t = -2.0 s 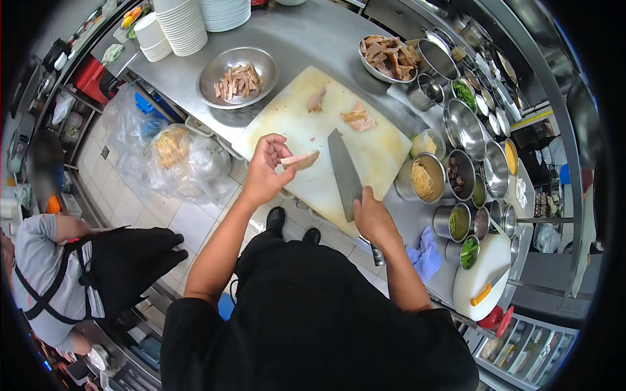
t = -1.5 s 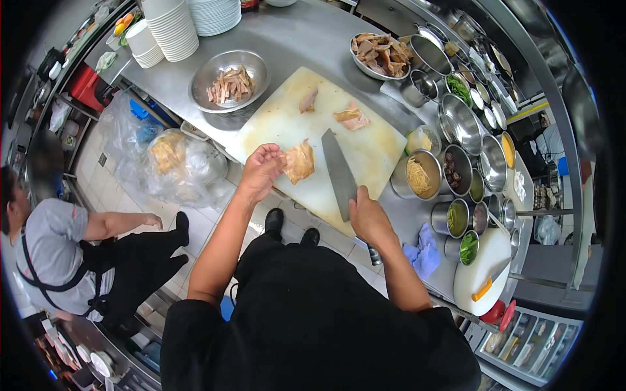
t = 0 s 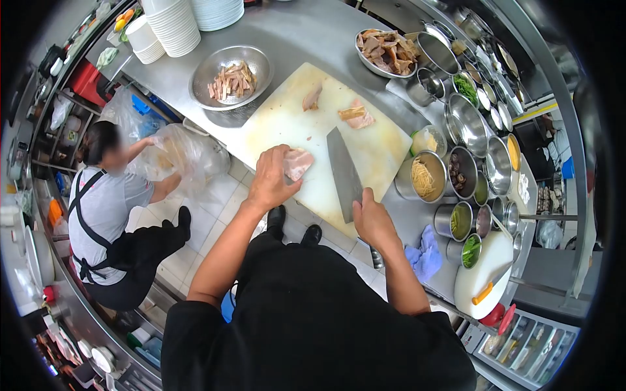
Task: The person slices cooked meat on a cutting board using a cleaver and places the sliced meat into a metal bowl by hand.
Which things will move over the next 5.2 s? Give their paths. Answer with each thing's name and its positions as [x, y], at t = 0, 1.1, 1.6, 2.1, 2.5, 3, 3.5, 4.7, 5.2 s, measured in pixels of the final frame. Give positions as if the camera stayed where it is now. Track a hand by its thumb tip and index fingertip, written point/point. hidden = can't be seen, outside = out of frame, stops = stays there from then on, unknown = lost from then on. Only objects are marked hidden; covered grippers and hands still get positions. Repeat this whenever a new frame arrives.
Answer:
steel cleaver: [345, 179] [325, 171] [320, 171] [315, 165] [319, 174] [315, 171] [313, 176] [317, 183] [308, 178]
large cooked meat slab: [297, 163] [302, 165] [300, 166] [300, 167] [299, 168] [298, 166] [298, 173] [297, 181] [297, 181]
left hand: [296, 180]/[289, 148] [301, 153]/[302, 150] [299, 152]/[300, 150] [298, 152]/[298, 150] [296, 153]/[297, 150] [289, 157]/[289, 150] [295, 161]/[297, 157] [292, 173]/[296, 169] [291, 173]/[293, 168]
right hand: [356, 203]/[365, 200] [354, 201]/[353, 194] [343, 203]/[345, 195] [341, 200]/[340, 189] [343, 205]/[343, 195] [340, 205]/[340, 196] [339, 215]/[339, 206] [345, 215]/[344, 206] [334, 209]/[336, 203]

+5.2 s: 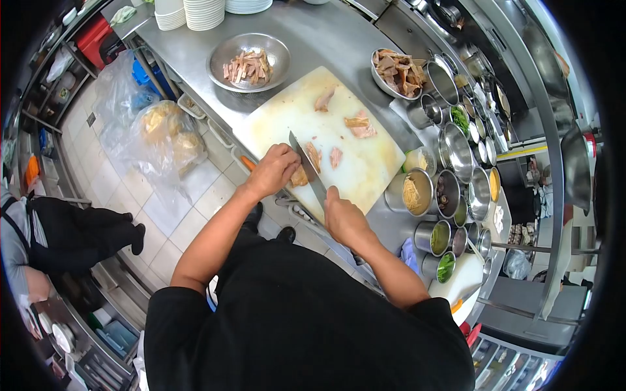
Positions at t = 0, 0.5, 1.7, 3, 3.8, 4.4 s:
right hand: [333, 208]/[335, 202] [333, 199]/[342, 198] [342, 203]/[342, 196] [328, 193]/[335, 189] [333, 201]/[339, 198] [328, 195]/[336, 191]

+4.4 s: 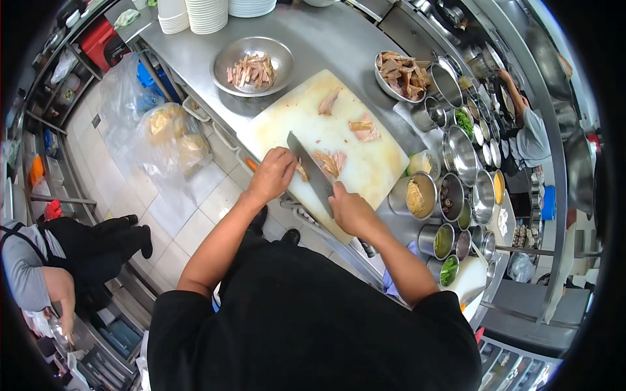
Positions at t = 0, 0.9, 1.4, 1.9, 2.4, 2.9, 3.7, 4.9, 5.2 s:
steel cleaver: [315, 176] [319, 174] [336, 177] [357, 195] [307, 138] [352, 127] [372, 191] [350, 194] [339, 191]
large cooked meat slab: [302, 171] [301, 168] [312, 163] [341, 165] [289, 89] hidden hidden hidden hidden
small browned meat piece: [360, 125] [360, 125] [360, 125] [360, 125] [360, 125] [360, 125] [364, 127] [328, 182] [324, 183]
left hand: [292, 164]/[294, 161] [285, 166]/[288, 161] [289, 168]/[289, 158] [350, 176]/[340, 145] [302, 82]/[296, 65] [282, 35]/[283, 35] [357, 126]/[366, 120] [322, 174]/[327, 171] [322, 172]/[324, 169]
right hand: [332, 199]/[339, 195] [339, 201]/[346, 198] [347, 203]/[351, 199] [361, 214]/[358, 211] [309, 141]/[309, 144] [347, 147]/[345, 153] [359, 212]/[366, 216] [365, 228]/[366, 222] [355, 231]/[356, 222]

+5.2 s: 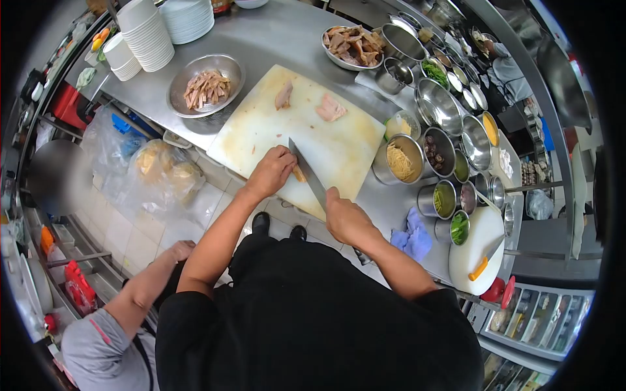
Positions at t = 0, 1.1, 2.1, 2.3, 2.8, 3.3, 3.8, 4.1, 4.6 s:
steel cleaver: [311, 178] [303, 175] [336, 185] [337, 185] [335, 185] [320, 178] [316, 178] [310, 178] [319, 182]
flat pink meat slice: [331, 109] [331, 109] [326, 113] [323, 111] [298, 170] [299, 174] [296, 174] [295, 176] [289, 174]
left hand: [292, 164]/[294, 161] [284, 164]/[287, 159] [326, 112]/[336, 103] [326, 109]/[325, 101] [295, 182]/[299, 170] [295, 167]/[298, 163] [293, 165]/[293, 164] [291, 169]/[291, 167] [276, 177]/[283, 162]
right hand: [338, 213]/[338, 204] [333, 206]/[331, 198] [350, 211]/[356, 209] [349, 211]/[355, 209] [350, 209]/[356, 204] [345, 212]/[347, 206] [340, 208]/[342, 202] [337, 208]/[337, 201] [340, 198]/[345, 197]

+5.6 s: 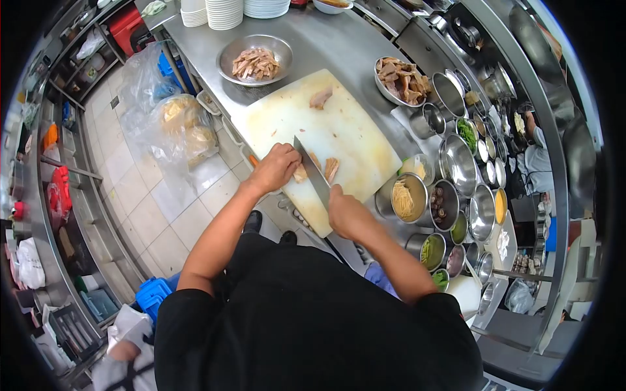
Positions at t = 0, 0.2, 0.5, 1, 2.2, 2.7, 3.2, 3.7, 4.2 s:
steel cleaver: [315, 177] [316, 175] [310, 176] [309, 178] [309, 174] [325, 179] [332, 177] stops
flat pink meat slice: [300, 172] [299, 171] [298, 171] [297, 171] [341, 167] stops
folded cooked meat chunk: [320, 98] [320, 98] [320, 98] [320, 98] [320, 98] [321, 97] [302, 124] [292, 157] [293, 153]
left hand: [296, 165]/[298, 163] [293, 162]/[295, 161] [291, 162]/[293, 160] [287, 162]/[289, 161] [277, 129]/[277, 129] [320, 103]/[313, 97] [292, 131]/[293, 125] [276, 160]/[285, 143] [288, 158]/[291, 137]
right hand: [340, 208]/[340, 195] [341, 206]/[342, 198] [333, 205]/[336, 200] [330, 209]/[334, 204] [322, 200]/[330, 200] [333, 204]/[340, 206] [341, 200]/[349, 202] stops

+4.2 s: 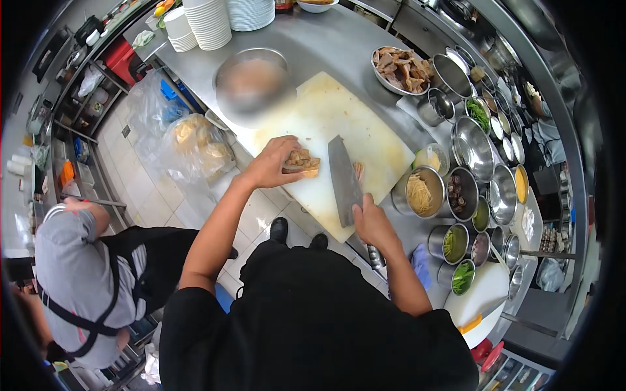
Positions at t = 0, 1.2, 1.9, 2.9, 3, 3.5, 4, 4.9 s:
steel cleaver: [345, 184] [312, 176] [350, 190] [321, 193] [321, 191] [318, 191] stops
folded cooked meat chunk: [302, 163] [290, 178] [315, 182] [308, 183] [307, 182] [302, 182] stops
left hand: [297, 170]/[296, 149] [291, 185]/[292, 163] [309, 190]/[314, 175] [304, 180]/[305, 177] [303, 180]/[304, 178] [300, 179]/[302, 176] [298, 178]/[298, 175] [295, 181]/[297, 177]
right hand: [356, 207]/[363, 206] [328, 202]/[335, 197] [363, 216]/[370, 214] [339, 224]/[345, 221] [340, 220]/[345, 216] [344, 225]/[346, 219] [336, 223]/[338, 217] [341, 217]/[344, 213]

